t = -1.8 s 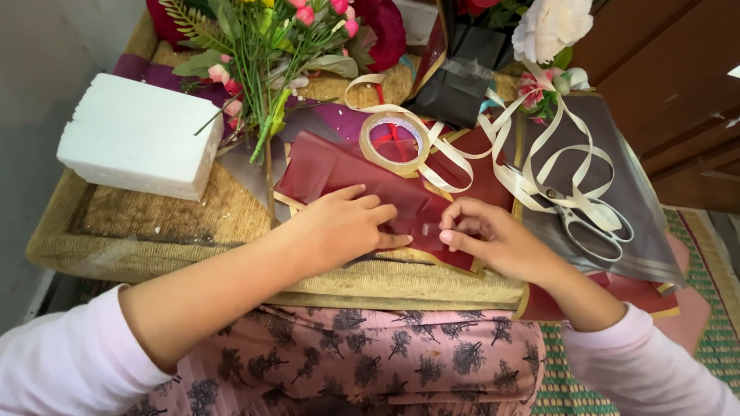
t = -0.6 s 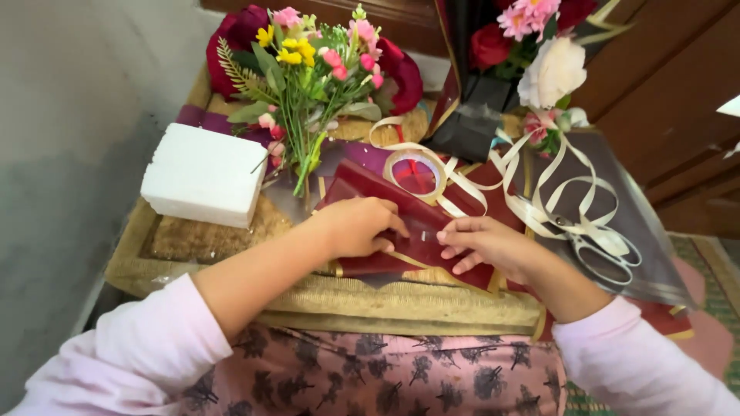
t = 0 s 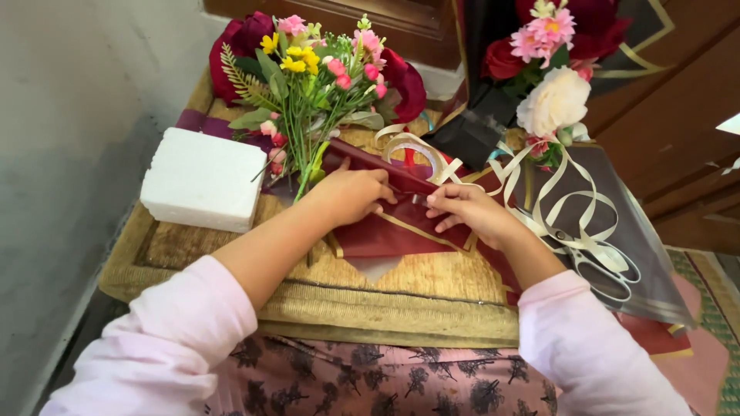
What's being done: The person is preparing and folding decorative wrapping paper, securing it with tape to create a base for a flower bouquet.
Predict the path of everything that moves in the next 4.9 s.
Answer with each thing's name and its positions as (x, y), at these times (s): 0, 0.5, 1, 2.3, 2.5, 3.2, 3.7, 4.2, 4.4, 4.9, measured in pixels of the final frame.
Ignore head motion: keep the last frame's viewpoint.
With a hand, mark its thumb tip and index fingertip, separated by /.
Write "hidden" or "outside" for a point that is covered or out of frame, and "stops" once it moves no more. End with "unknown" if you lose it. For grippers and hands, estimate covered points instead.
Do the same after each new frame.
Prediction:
small strip of clear tape: (420, 201) (403, 201) (407, 210) (405, 220) (405, 220) (397, 218) (398, 221) (398, 223) (397, 223) (396, 229)
left hand: (377, 212)/(390, 203) (375, 211)/(385, 207) (375, 214)/(377, 209) (373, 223)/(387, 199) (373, 221)/(393, 188) (372, 221)/(395, 203) (371, 219)/(396, 208) (372, 218)/(403, 210) (372, 218)/(400, 211) (367, 219)/(385, 219)
right hand: (429, 200)/(429, 205) (416, 203)/(414, 209) (420, 209)/(416, 218) (415, 220)/(416, 229) (414, 219)/(413, 228) (406, 219)/(407, 227) (407, 218)/(408, 224) (406, 219)/(409, 223) (407, 222)/(409, 228) (404, 233)/(411, 233)

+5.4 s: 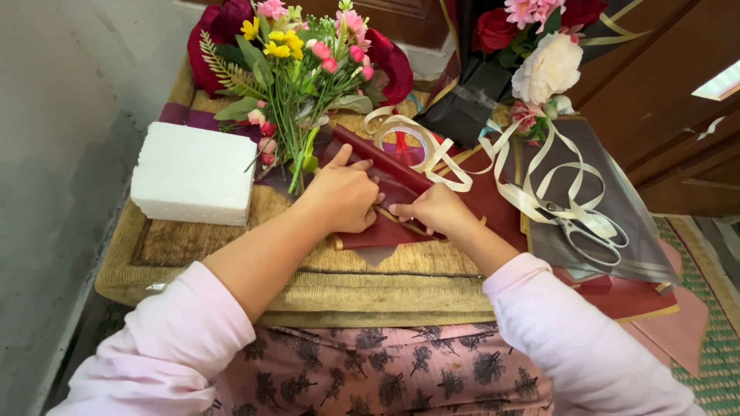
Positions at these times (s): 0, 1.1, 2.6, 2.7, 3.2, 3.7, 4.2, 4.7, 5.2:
folded maroon gold-edged wrapping sheet: (393, 187) (405, 185) (472, 149) (457, 157) (450, 175) (438, 190) (429, 192) (424, 192) (423, 194)
small strip of clear tape: (387, 209) (387, 203) (439, 144) (427, 143) (447, 150) (444, 164) (438, 163) (443, 160) (438, 163)
left hand: (367, 209)/(371, 195) (376, 203)/(379, 196) (444, 163)/(448, 144) (438, 171)/(431, 149) (439, 164)/(442, 150) (435, 168)/(431, 166) (430, 171)/(426, 162) (441, 160)/(431, 163) (430, 148)/(421, 159)
right hand: (396, 211)/(404, 219) (444, 200)/(444, 177) (499, 143)/(563, 99) (488, 145)/(525, 101) (467, 146)/(476, 140) (456, 180)/(462, 171) (440, 173)/(444, 164) stops

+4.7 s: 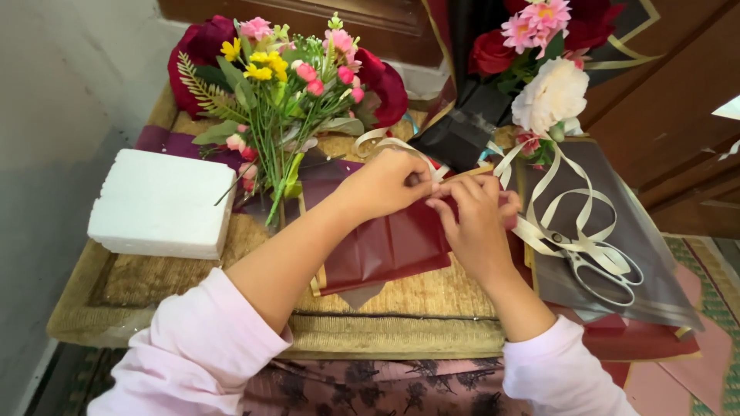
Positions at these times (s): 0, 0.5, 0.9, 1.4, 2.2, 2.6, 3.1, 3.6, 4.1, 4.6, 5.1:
folded maroon gold-edged wrapping sheet: (414, 225) (414, 226) (413, 228) (418, 226) (402, 221) (398, 215) (395, 213) (394, 210) (408, 218) stops
small strip of clear tape: (434, 191) (429, 194) (432, 188) (428, 185) (408, 203) (395, 215) (388, 227) (417, 189) (411, 213) (392, 234) (358, 264)
left hand: (432, 191)/(421, 194) (421, 177)/(411, 188) (423, 185)/(416, 195) (423, 178)/(417, 188) (416, 182)/(410, 184) (402, 177)/(396, 180) (387, 164)/(387, 165) (377, 156)/(368, 159) (437, 175)/(424, 166) (440, 181)/(430, 172) (431, 172)/(416, 146)
right hand: (427, 201)/(436, 200) (429, 201)/(433, 201) (432, 194)/(435, 196) (429, 193)/(435, 194) (410, 213)/(408, 210) (403, 222)/(401, 221) (395, 238)/(394, 236) (425, 203)/(426, 202) (412, 220)/(413, 218) (385, 253)/(389, 253) (373, 275)/(371, 269)

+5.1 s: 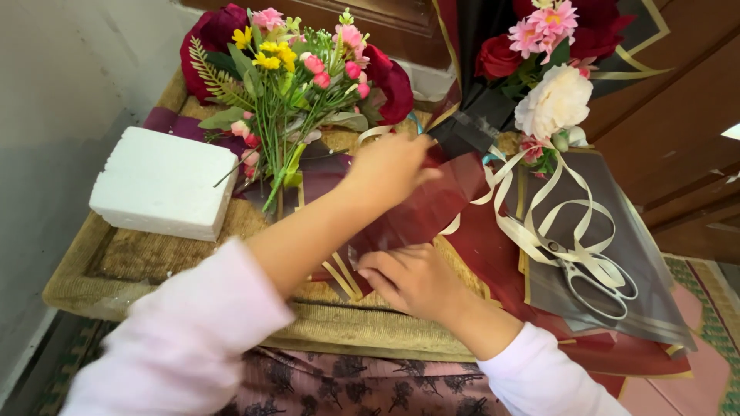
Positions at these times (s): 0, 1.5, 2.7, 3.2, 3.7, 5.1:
folded maroon gold-edged wrapping sheet: (410, 222) (405, 243) (422, 248) stops
small strip of clear tape: (354, 258) (462, 205) (455, 214) (439, 224) (453, 230) (439, 231)
left hand: (434, 172)/(421, 146) (358, 304)/(352, 266) (387, 269)/(410, 266) (416, 259)/(407, 252) (450, 224)/(434, 226) (424, 228)/(411, 239)
right hand: (367, 270)/(366, 264) (458, 223)/(468, 211) (459, 244)/(455, 213) (446, 236)/(443, 223) (438, 250)/(438, 237) (451, 233)/(456, 235)

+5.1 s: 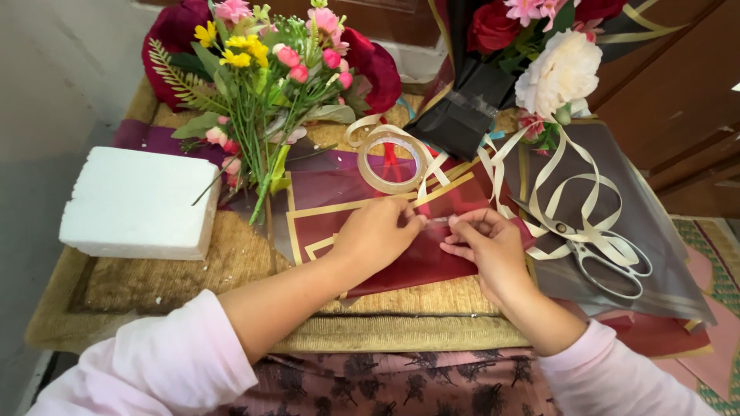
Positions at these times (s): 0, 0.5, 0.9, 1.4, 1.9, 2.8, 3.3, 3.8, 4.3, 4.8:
folded maroon gold-edged wrapping sheet: (425, 240) (425, 240) (425, 240) (420, 238) (423, 236) (556, 193) (630, 108) (623, 94) (598, 168) (454, 199)
small strip of clear tape: (437, 221) (427, 231) (427, 232) (424, 234) (430, 227) (564, 170) (576, 161) (588, 153) (600, 146) (445, 181)
flower bouquet in black wrapping: (511, 35) (511, 35) (511, 35) (511, 35) (511, 35) (511, 35) (525, 20) (521, 7) (508, 15) (503, 21)
left hand: (421, 221)/(409, 233) (408, 227)/(398, 238) (407, 226)/(395, 237) (406, 231)/(388, 224) (405, 236)/(365, 204) (494, 176)/(510, 154) (469, 121)/(434, 65) (468, 120)/(434, 74) (468, 125)/(433, 74) (406, 192)/(401, 175)
right hand: (451, 221)/(455, 221) (445, 234)/(448, 232) (443, 237)/(445, 235) (439, 235)/(452, 234) (454, 219)/(462, 208) (528, 231)/(521, 215) (550, 116)/(570, 118) (552, 121)/(562, 123) (536, 190)/(532, 178) (535, 227)/(614, 212)

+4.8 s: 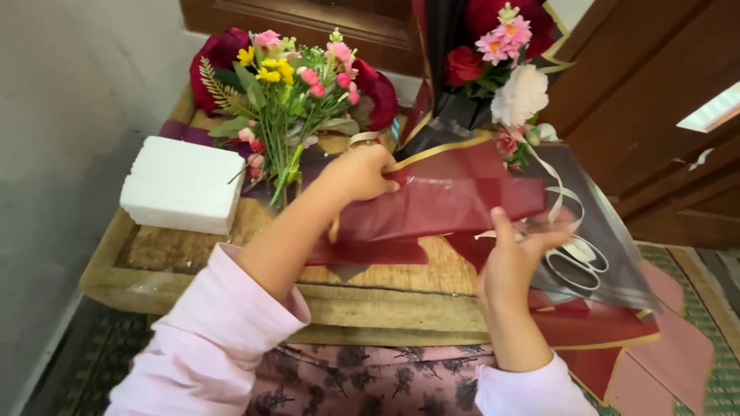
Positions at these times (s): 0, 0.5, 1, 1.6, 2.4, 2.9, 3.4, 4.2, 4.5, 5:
folded maroon gold-edged wrapping sheet: (437, 196) (398, 210) (394, 214) (387, 192) (375, 183) (372, 183) (373, 180) (361, 202) stops
small strip of clear tape: (430, 181) (401, 192) (395, 198) (407, 183) (389, 170) (453, 164) (446, 151) hidden hidden hidden
left hand: (398, 190)/(395, 178) (385, 201)/(388, 186) (390, 199)/(391, 195) (382, 175)/(376, 168) (367, 166)/(365, 160) (347, 164)/(343, 156) (410, 188)/(400, 158) (379, 228)/(359, 226) (373, 255)/(352, 240) (337, 248)/(335, 245)
right hand: (499, 217)/(559, 207) (404, 201)/(401, 190) (401, 199)/(395, 189) (403, 163)/(397, 163) (395, 168)/(389, 167) (454, 154)/(449, 152) (450, 151)/(451, 133) (467, 265)/(444, 258) (476, 263)/(451, 252) (470, 259)/(453, 264)

